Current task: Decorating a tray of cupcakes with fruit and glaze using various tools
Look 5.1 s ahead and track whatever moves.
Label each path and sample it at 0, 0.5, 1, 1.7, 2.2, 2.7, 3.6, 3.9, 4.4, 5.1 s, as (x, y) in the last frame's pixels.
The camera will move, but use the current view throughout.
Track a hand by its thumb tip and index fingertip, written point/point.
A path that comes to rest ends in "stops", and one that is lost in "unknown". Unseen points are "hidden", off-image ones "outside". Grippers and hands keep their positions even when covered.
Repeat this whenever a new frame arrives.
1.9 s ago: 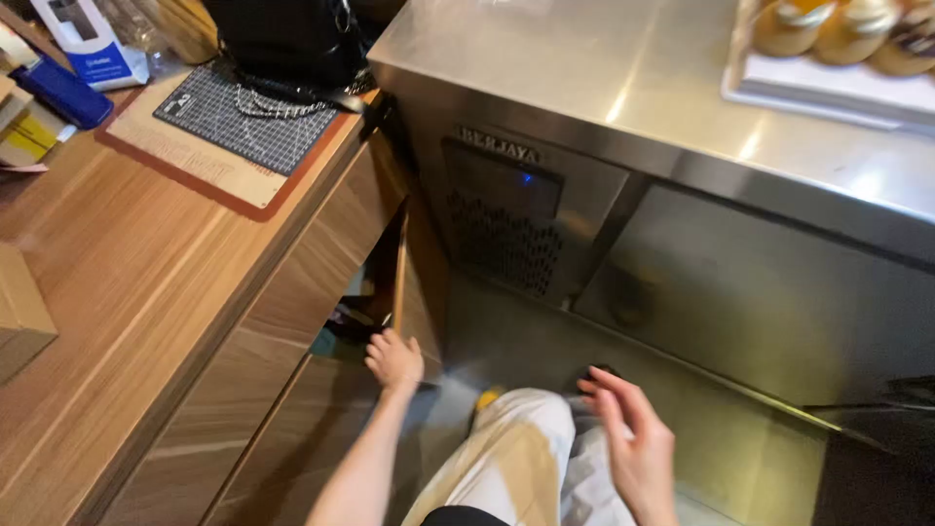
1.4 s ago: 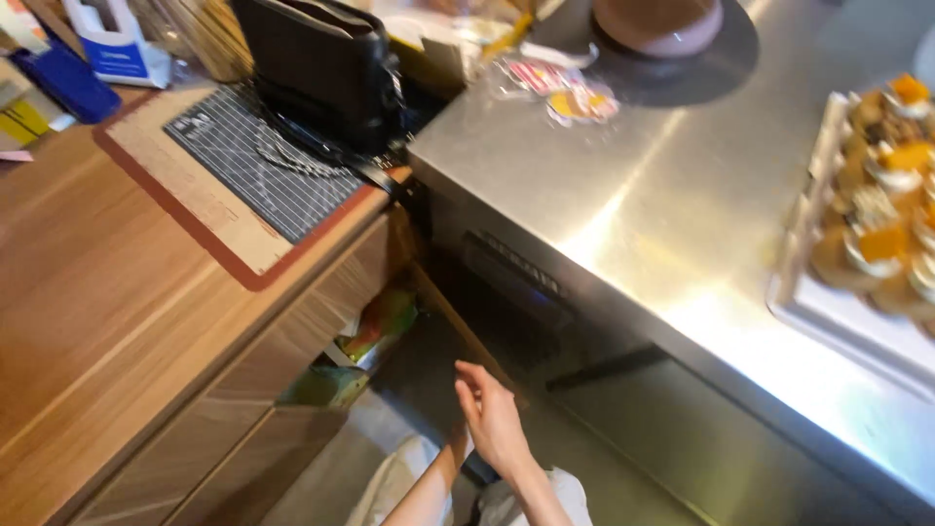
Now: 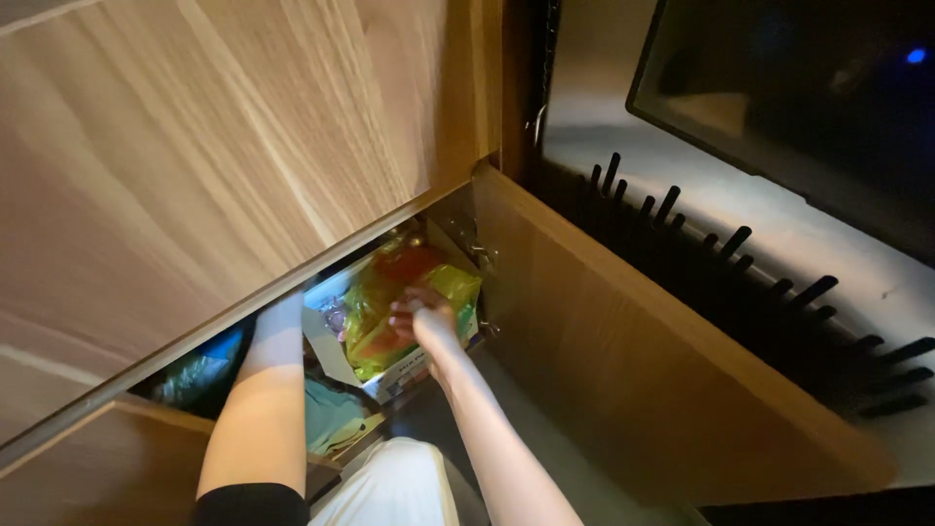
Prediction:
wooden cabinet door: (650, 358) (650, 358) (650, 358) (600, 223) outside hidden hidden hidden hidden hidden
red cookie packet: hidden hidden hidden (382, 266) outside hidden hidden hidden hidden hidden
left hand: (296, 263)/(310, 258) (329, 256)/(336, 253) (382, 218)/(375, 210) (383, 289)/(367, 266) (485, 339)/(441, 294) unknown
right hand: (414, 302)/(407, 292) (422, 298)/(412, 282) (427, 298)/(412, 294) (608, 271)/(620, 236) (604, 350)/(650, 353) unknown

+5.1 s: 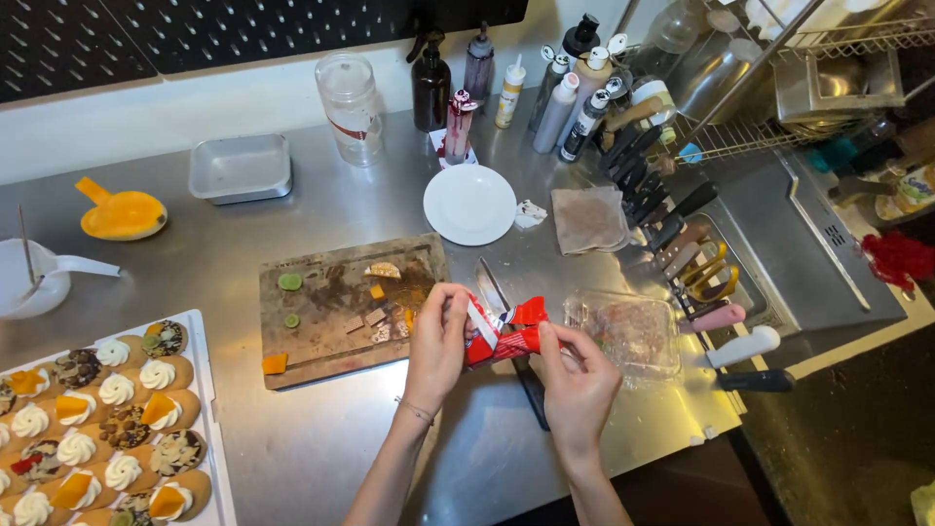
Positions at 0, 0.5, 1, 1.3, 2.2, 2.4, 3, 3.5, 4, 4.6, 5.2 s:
red cookie packet: (500, 333) (550, 291) (539, 287) (537, 289) (535, 327) (546, 286) stops
black-handled knife: (517, 358) (517, 358) (517, 358) (517, 358) (517, 358) (517, 358) (514, 332) (384, 346) (346, 352) (353, 345) (451, 438)
brown chocolate cookie piece: hidden hidden hidden hidden (559, 269) (570, 265) (364, 350) (328, 335) (342, 332) (345, 328) (272, 371)
left hand: (465, 298)/(476, 307) (524, 292)/(525, 295) (510, 296)/(509, 299) (528, 295)/(521, 294) (513, 293)/(516, 302) (515, 282)/(513, 283) (368, 350)/(353, 349) (322, 337)/(318, 332) (346, 341)/(343, 330) (347, 341)/(344, 329) (291, 384)/(250, 351)
right hand: (544, 333)/(538, 329) (567, 290)/(565, 283) (551, 290)/(555, 283) (545, 297)/(549, 292) (578, 275)/(579, 267) (584, 272)/(576, 270) (518, 382)/(540, 356) (407, 402)/(414, 415) (367, 403)/(385, 422) (369, 397)/(388, 412) (442, 440)/(458, 428)

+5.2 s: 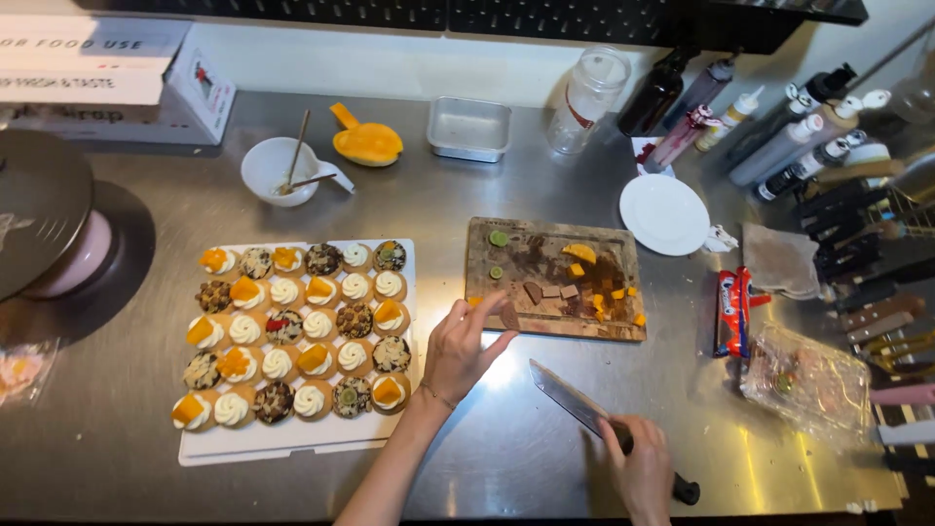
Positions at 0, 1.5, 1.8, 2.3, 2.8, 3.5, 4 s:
black-handled knife: (606, 427) (576, 448) stops
brown chocolate cookie piece: (508, 314) (315, 255) (405, 251) (349, 262) (350, 273) stops
left hand: (514, 331)/(502, 292) outside (10, 525)/(14, 500) (88, 450)/(93, 430) (119, 439)/(123, 423) stops
right hand: (599, 426)/(614, 420) (336, 254)/(348, 244) (422, 250)/(434, 243) (362, 266)/(371, 263) (365, 273)/(370, 264) stops

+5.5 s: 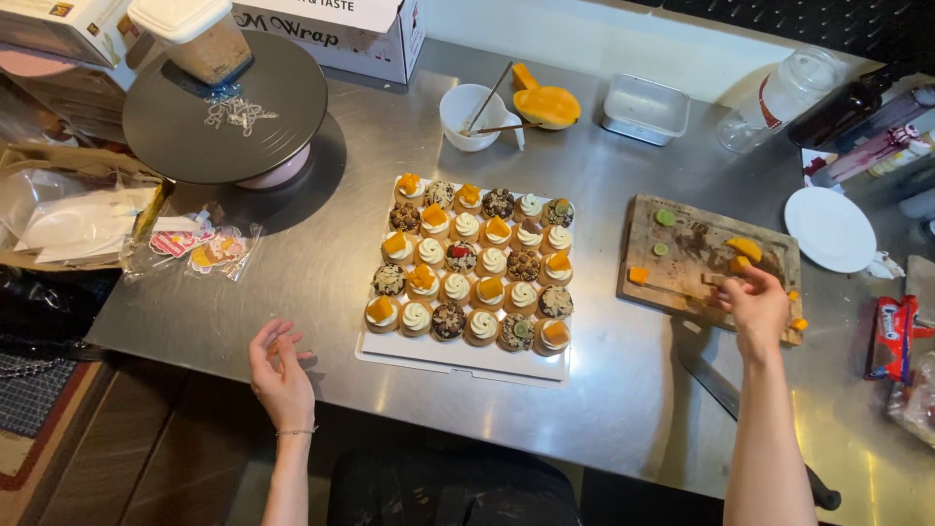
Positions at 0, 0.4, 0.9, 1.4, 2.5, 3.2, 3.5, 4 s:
brown chocolate cookie half: (719, 297) (736, 321) (627, 285) (471, 273) (468, 275) (457, 279) stops
left hand: (281, 338)/(277, 323) (315, 319)/(316, 305) (335, 315)/(333, 302) (337, 318)/(333, 302) (336, 320)/(331, 303) (334, 319)/(330, 303) (305, 318)/(301, 308) outside/(767, 523)
right hand: (727, 282)/(741, 270) (742, 318)/(736, 316) (630, 273)/(641, 271) (473, 276)/(478, 268) (472, 281)/(475, 271) (467, 282)/(476, 265) (566, 329)/(559, 336) (695, 520)/(662, 479)

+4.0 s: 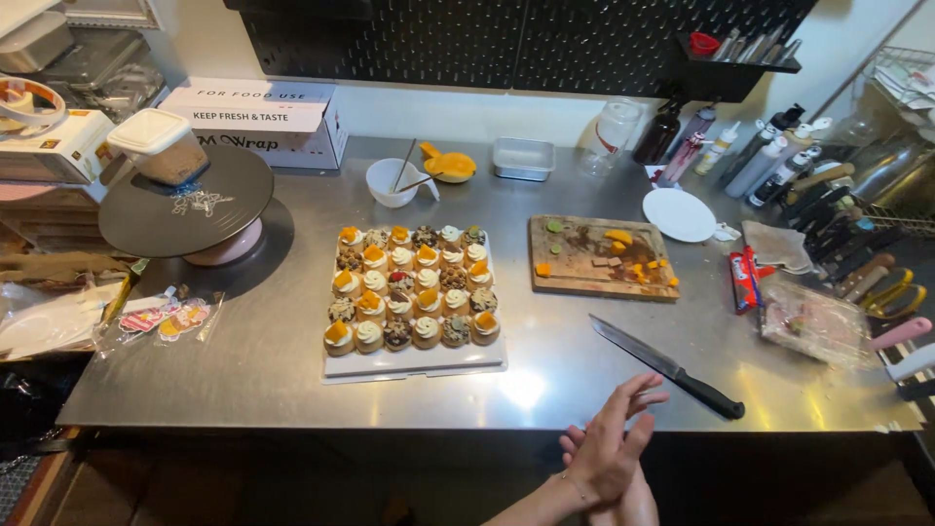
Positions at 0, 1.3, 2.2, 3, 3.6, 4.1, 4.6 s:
wooden-handled glaze brush: (416, 183) (416, 183) (416, 183) (416, 164) (453, 229) (466, 263) (487, 337)
green grape half: (554, 225) (554, 225) (544, 244) (348, 294) (384, 262) (401, 299) (418, 371)
left hand: (635, 415)/(647, 378) (686, 247)/(689, 231) (536, 251)/(543, 237) (341, 287)/(340, 286) (374, 261)/(377, 255) (393, 302)/(392, 294) (411, 375)/(410, 369)
right hand: (637, 440)/(608, 422) (715, 273)/(678, 264) (668, 231)/(655, 229) (420, 151)/(420, 156) (483, 201)/(468, 215) (489, 238)/(477, 253) (510, 307)/(498, 324)

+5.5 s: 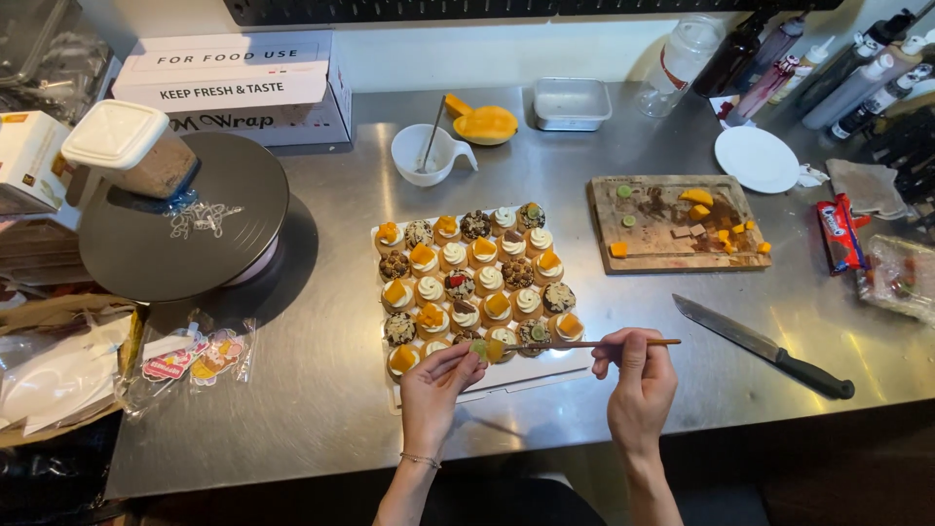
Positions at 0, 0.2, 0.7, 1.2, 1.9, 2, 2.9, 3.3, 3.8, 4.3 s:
wooden-handled glaze brush: (584, 345) (565, 342) (669, 303) (661, 296) (679, 298) (677, 297) (667, 294) (677, 303) stops
green grape half: (479, 348) (474, 347) (333, 310) (399, 260) (426, 257) (433, 251) (413, 276) (406, 278) (413, 278) (413, 273)
left hand: (476, 360)/(472, 344) (470, 358)/(467, 343) (332, 318)/(325, 312) (395, 262)/(394, 260) (425, 265)/(421, 257) (440, 252)/(438, 244) (420, 284)/(419, 278) (414, 285)/(412, 276) (419, 284)/(417, 277) (410, 278)/(407, 270)
right hand: (637, 334)/(609, 342) (619, 328)/(592, 338) (734, 308)/(706, 312) (722, 305)/(699, 309) (735, 311)/(713, 311) (734, 311)/(711, 311) (721, 304)/(701, 305) (732, 318)/(713, 318) stops

